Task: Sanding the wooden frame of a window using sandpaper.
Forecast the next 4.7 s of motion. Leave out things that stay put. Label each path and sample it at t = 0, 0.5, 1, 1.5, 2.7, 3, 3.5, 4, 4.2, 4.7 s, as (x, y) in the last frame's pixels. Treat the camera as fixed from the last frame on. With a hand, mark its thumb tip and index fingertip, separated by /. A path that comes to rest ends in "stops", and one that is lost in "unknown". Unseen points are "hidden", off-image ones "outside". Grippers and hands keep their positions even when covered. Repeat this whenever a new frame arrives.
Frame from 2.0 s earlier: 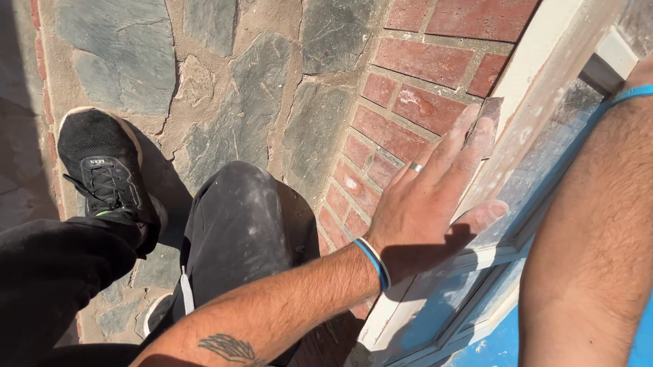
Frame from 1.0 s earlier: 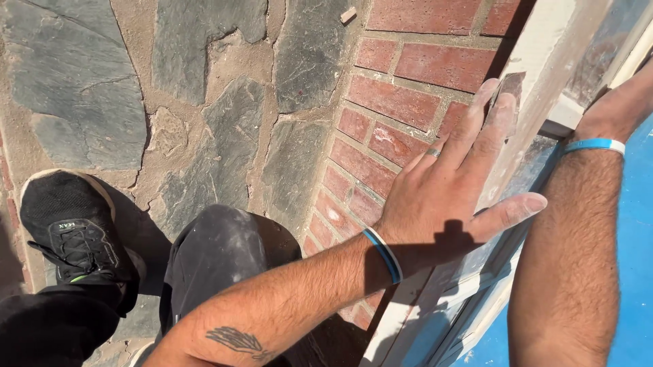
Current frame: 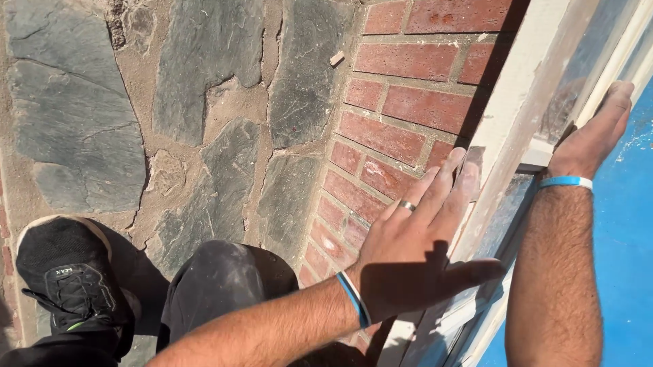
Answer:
small piece of sandpaper: (472, 163) (467, 74) (428, 211) (443, 210) (446, 176) (462, 138) hidden hidden hidden hidden
left hand: (505, 263)/(471, 154) (470, 186)/(442, 105) (448, 203)/(430, 186) (473, 188)/(451, 179) (459, 220)/(461, 182) (508, 243)/(475, 144) (506, 200)/(465, 100) (524, 180)/(469, 67) (528, 202)/(473, 85) (506, 254)/(450, 132)
right hand: (628, 94)/(595, 82) (626, 90)/(592, 80) (629, 87)/(597, 77) (622, 101)/(595, 86) (624, 101)/(600, 88) (617, 101)/(599, 85) (603, 76)/(636, 55) (598, 69)/(631, 42) (589, 70)/(618, 48) (586, 65)/(614, 43)

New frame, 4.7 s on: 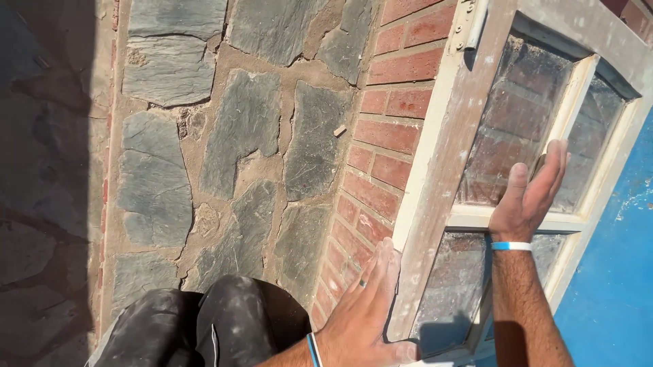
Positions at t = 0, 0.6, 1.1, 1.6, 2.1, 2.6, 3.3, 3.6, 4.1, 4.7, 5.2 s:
small piece of sandpaper: hidden (442, 111) (434, 175) (394, 292) (399, 275) (448, 184) (407, 275) (385, 329) (409, 267) (431, 211) (433, 212)
left hand: (430, 316)/(399, 221) (455, 242)/(427, 156) (448, 258)/(423, 179) (422, 322)/(409, 256) (416, 313)/(403, 266) (442, 307)/(427, 230) (424, 345)/(407, 266) outside/(396, 294) (428, 341)/(406, 253) (447, 287)/(424, 207) (448, 283)/(426, 208)
right hand: (521, 166)/(558, 142) (514, 164)/(550, 139) (510, 169)/(546, 145) (503, 167)/(535, 143) (517, 184)/(553, 161) (520, 200)/(553, 173) (520, 198)/(550, 173) (523, 198)/(551, 175) (515, 202)/(546, 181) (524, 195)/(550, 177) (523, 196)/(551, 172)

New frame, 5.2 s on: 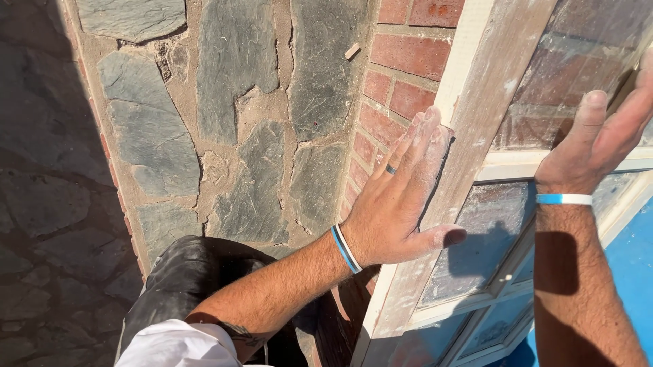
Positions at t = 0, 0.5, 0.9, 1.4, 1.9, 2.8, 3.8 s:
small piece of sandpaper: (445, 141) (447, 139) (421, 182) hidden hidden hidden hidden
left hand: (459, 233)/(435, 135) (459, 231)/(438, 131) (430, 282)/(412, 184) (527, 88)/outside (514, 155)/(456, 53) (567, 86)/outside (582, 35)/outside
right hand: (587, 104)/(642, 59) (591, 100)/(641, 56) (589, 95)/(640, 52) (602, 78)/outside (608, 67)/outside (605, 66)/outside (589, 42)/outside

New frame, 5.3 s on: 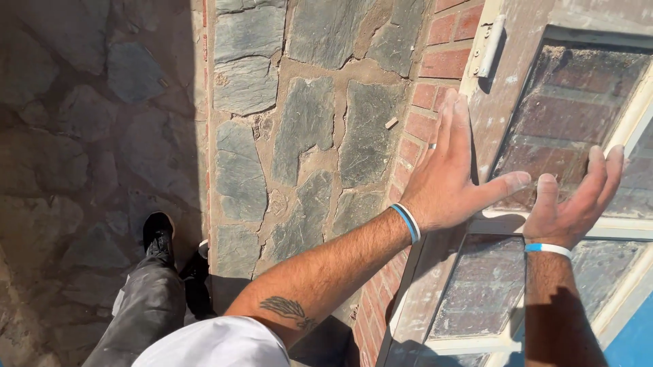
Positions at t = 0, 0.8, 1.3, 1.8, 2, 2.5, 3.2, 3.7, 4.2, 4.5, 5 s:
small piece of sandpaper: hidden hidden (439, 151) (430, 154) (427, 155) hidden hidden hidden (428, 168) hidden hidden
left hand: (525, 173)/(455, 84) (519, 165)/(461, 84) (477, 211)/(446, 124) (472, 197)/(448, 115) (458, 204)/(435, 125) (459, 188)/(441, 114) (438, 241)/(424, 170) (461, 229)/(441, 152) (442, 238)/(421, 165) (453, 216)/(429, 144) (432, 273)/(417, 203)
right hand: (542, 174)/(592, 152) (544, 171)/(586, 152) (533, 176)/(578, 152) (531, 181)/(572, 155) (528, 177)/(570, 154) (526, 181)/(568, 155) (519, 184)/(560, 157) (517, 187)/(559, 163) (516, 191)/(555, 168) (514, 195)/(555, 172) (524, 199)/(566, 178)

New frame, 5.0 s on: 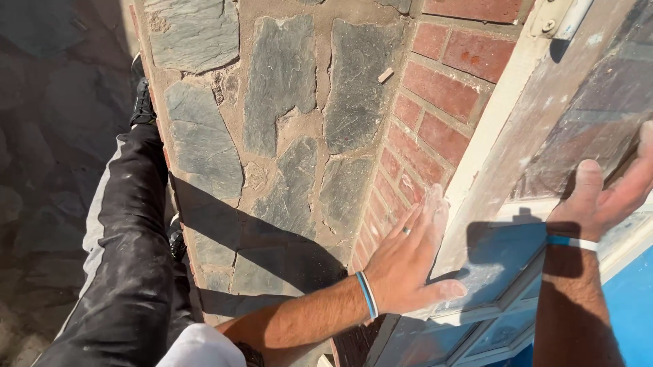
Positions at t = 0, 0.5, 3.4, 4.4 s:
left hand: (479, 274)/(451, 179) (459, 284)/(437, 192) (429, 160)/(422, 137) unknown
right hand: (584, 161)/(642, 131) (577, 163)/(638, 135) (560, 221)/(600, 220) (489, 224)/(444, 220)

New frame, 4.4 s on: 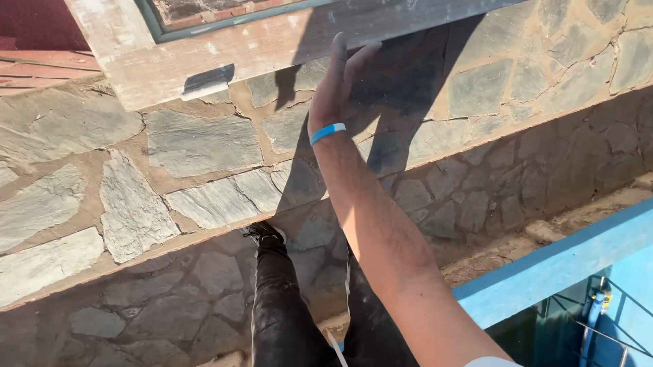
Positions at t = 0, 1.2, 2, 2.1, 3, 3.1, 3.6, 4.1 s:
left hand: (175, 336)/(165, 337) (245, 137)/(257, 133) (210, 176)/(217, 173) (210, 175)/(216, 172) (225, 156)/(231, 154) (230, 162)/(240, 156) (231, 172)/(239, 159) (230, 166)/(237, 155)
right hand: (345, 39)/(378, 36) (342, 46)/(362, 19) (366, 27)/(384, 4) (362, 38)/(378, 14) (359, 184)/(367, 176) (358, 193)/(365, 186) (369, 128)/(375, 118) (359, 178)/(362, 174)

